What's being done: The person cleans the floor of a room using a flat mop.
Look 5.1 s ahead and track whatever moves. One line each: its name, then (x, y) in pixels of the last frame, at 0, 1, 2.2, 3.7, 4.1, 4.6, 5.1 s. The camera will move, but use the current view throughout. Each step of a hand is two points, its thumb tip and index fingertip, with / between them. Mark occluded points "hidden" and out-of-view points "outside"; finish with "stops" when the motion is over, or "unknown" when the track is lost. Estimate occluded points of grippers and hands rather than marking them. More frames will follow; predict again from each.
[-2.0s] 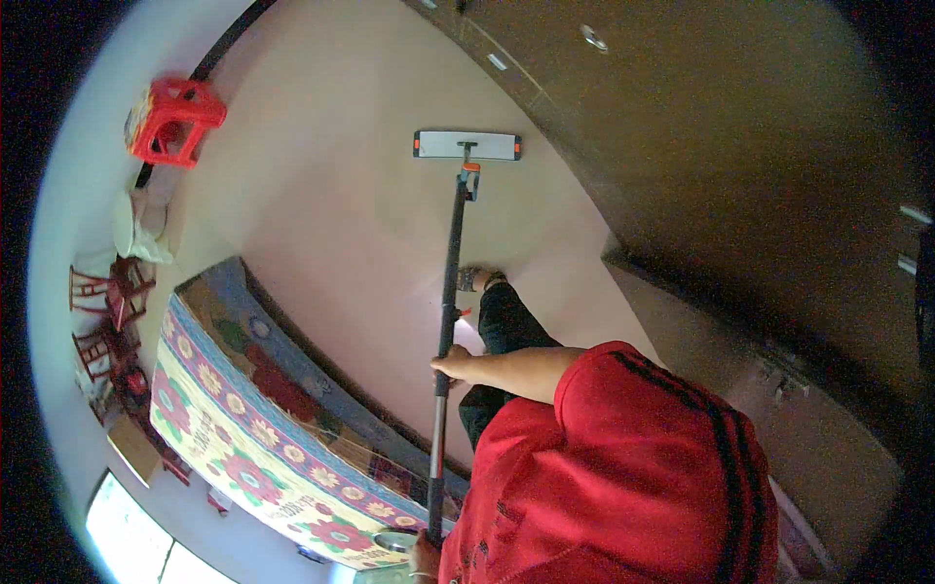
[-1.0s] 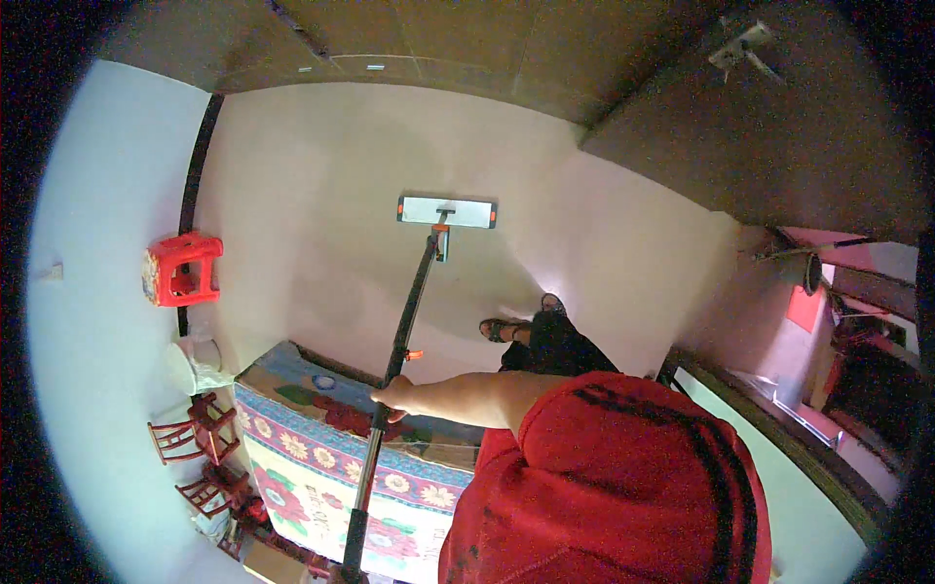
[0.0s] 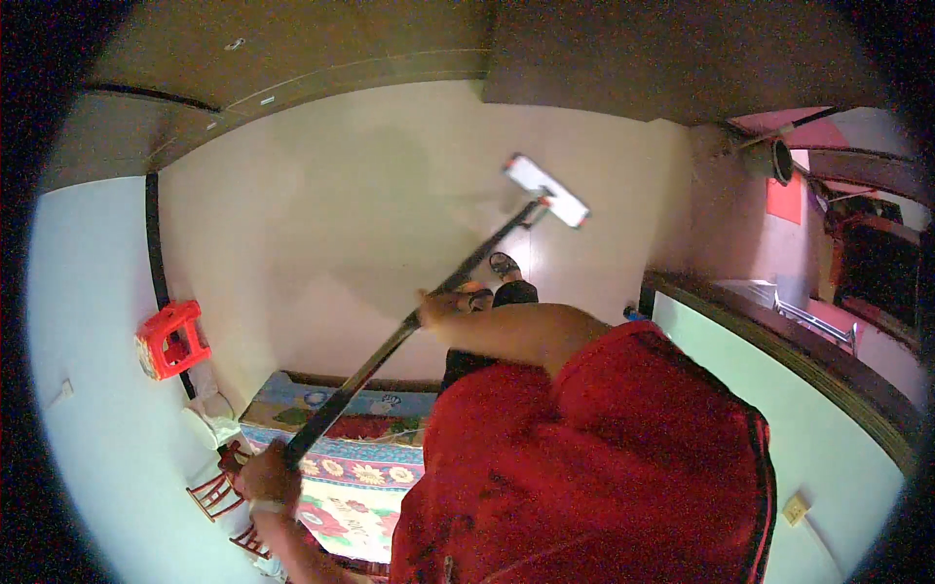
flat mop with grey handle and white head: (453, 283) (456, 342) (572, 301) (686, 233) (602, 276) (683, 255) (626, 306)
left hand: (286, 459)/(283, 452) (670, 509)/(663, 520) (744, 219)/(744, 231) (801, 105)/(796, 109) (729, 231)/(724, 234) (853, 206)/(849, 227) (767, 210)/(765, 222)
right hand: (417, 298)/(428, 303) (507, 383)/(522, 376) (598, 285)/(599, 267) (696, 194)/(687, 180) (570, 262)/(572, 251) (717, 237)/(717, 221) (623, 277)/(620, 266)

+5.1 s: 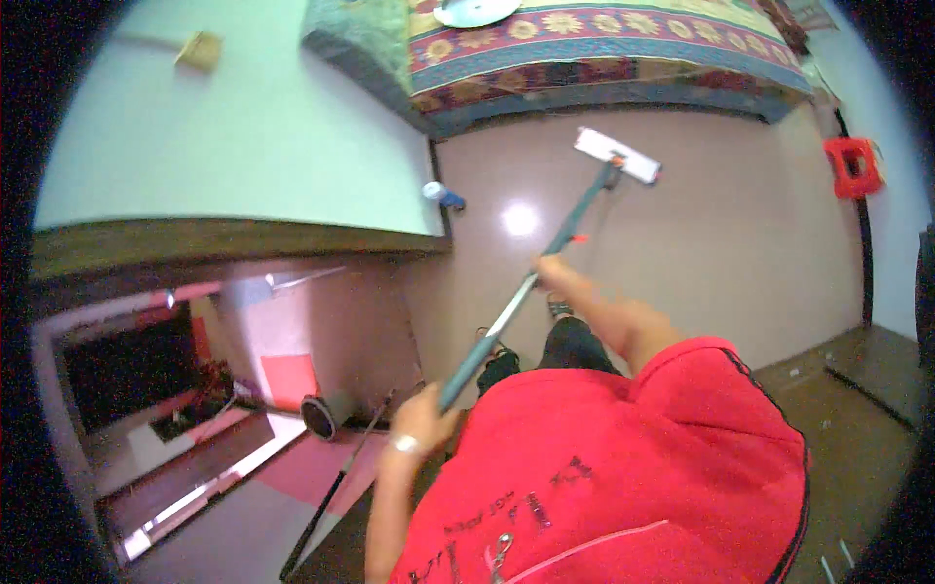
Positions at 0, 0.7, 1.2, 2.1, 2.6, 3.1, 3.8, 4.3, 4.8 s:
flat mop with grey handle and white head: (562, 238) (409, 378) (484, 308) (480, 320) (648, 201) (547, 294) (650, 298) (448, 339) (452, 360)
left hand: (457, 409)/(441, 392) (324, 553)/(307, 533) (360, 459)/(351, 439) (338, 477)/(323, 461) (545, 330)/(527, 308) (300, 367)/(303, 356) (487, 367)/(472, 346) (253, 441)/(252, 415) (265, 457)/(261, 439)
right hand: (533, 258)/(535, 268) (386, 412)/(399, 424) (470, 318)/(470, 335) (432, 353)/(438, 367) (610, 220)/(611, 229) (476, 291)/(459, 307) (618, 295)/(633, 307) (419, 332)/(422, 344) (433, 350)/(429, 362)

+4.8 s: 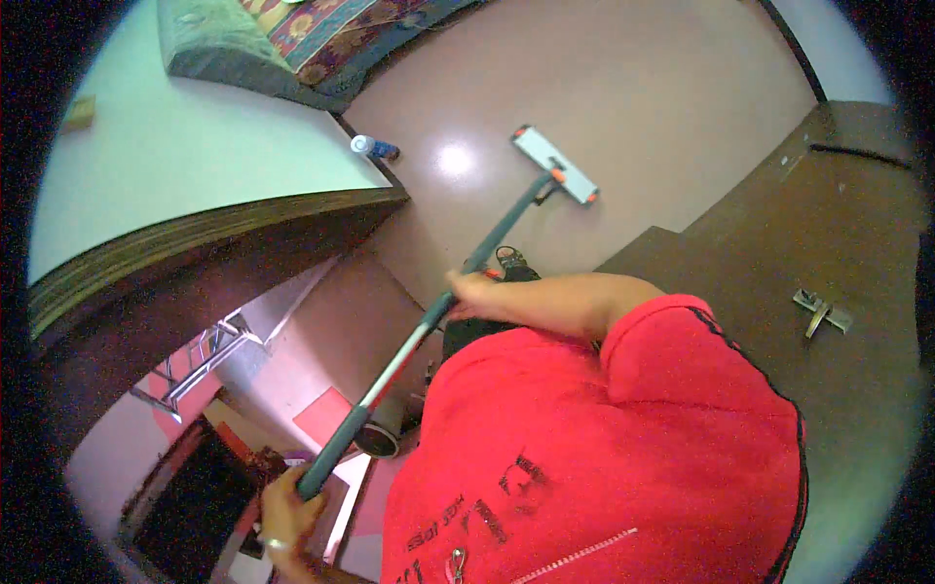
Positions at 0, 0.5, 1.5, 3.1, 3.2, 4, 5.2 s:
flat mop with grey handle and white head: (475, 263) (428, 302) (597, 75) (677, 26) (662, 22) (755, 27) outside
left hand: (324, 495)/(309, 475) (306, 528)/(291, 513) (494, 210)/(469, 213) outside outside (747, 12)/(732, 8) outside
right hand: (446, 274)/(447, 292) (396, 315)/(403, 331) (541, 104)/(542, 115) (587, 17)/(582, 30) (584, 16)/(582, 30) (754, 69)/(755, 80) (799, 52)/(805, 61)

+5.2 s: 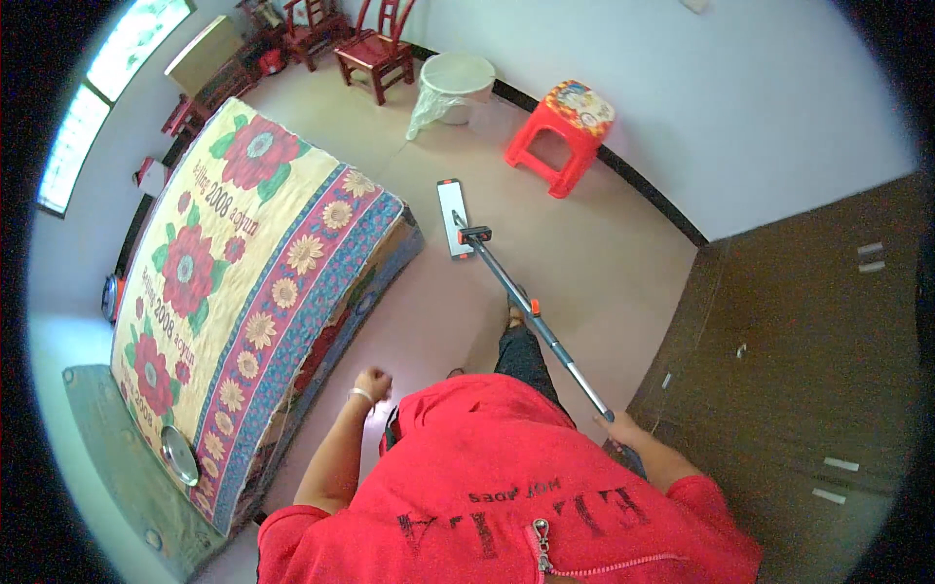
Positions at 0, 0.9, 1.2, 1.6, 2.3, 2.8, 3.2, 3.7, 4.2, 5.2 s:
flat mop with grey handle and white head: (529, 312) (486, 167) (486, 170) (379, 74) (357, 64) (312, 41) (308, 39) (270, 31) (227, 54) (197, 98)
left hand: (388, 378)/(386, 384) (432, 306)/(428, 313) (421, 325)/(419, 337) (366, 152)/(365, 159) (361, 174)/(363, 188) (312, 132)/(312, 140) (269, 116)/(272, 117) (277, 80)/(280, 84) (264, 73)/(266, 77) (238, 81)/(243, 78)
right hand: (596, 421)/(607, 425) (581, 223)/(590, 232) (595, 221)/(604, 229) (437, 94)/(450, 100) (430, 69)/(435, 75) (378, 32)/(388, 32) (376, 13)/(382, 12) outside (280, 6)/(280, 8) (236, 36)/(237, 38)

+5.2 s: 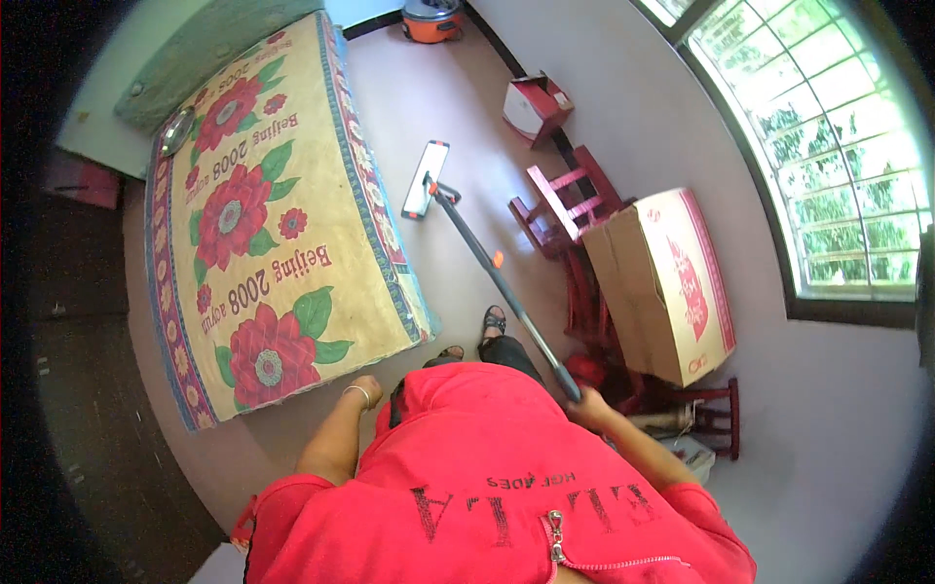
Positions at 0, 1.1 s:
flat mop with grey handle and white head: (492, 270) (486, 187)
left hand: (379, 385)/(378, 395) (409, 298)/(406, 305)
right hand: (565, 404)/(575, 399) (572, 300)/(584, 305)

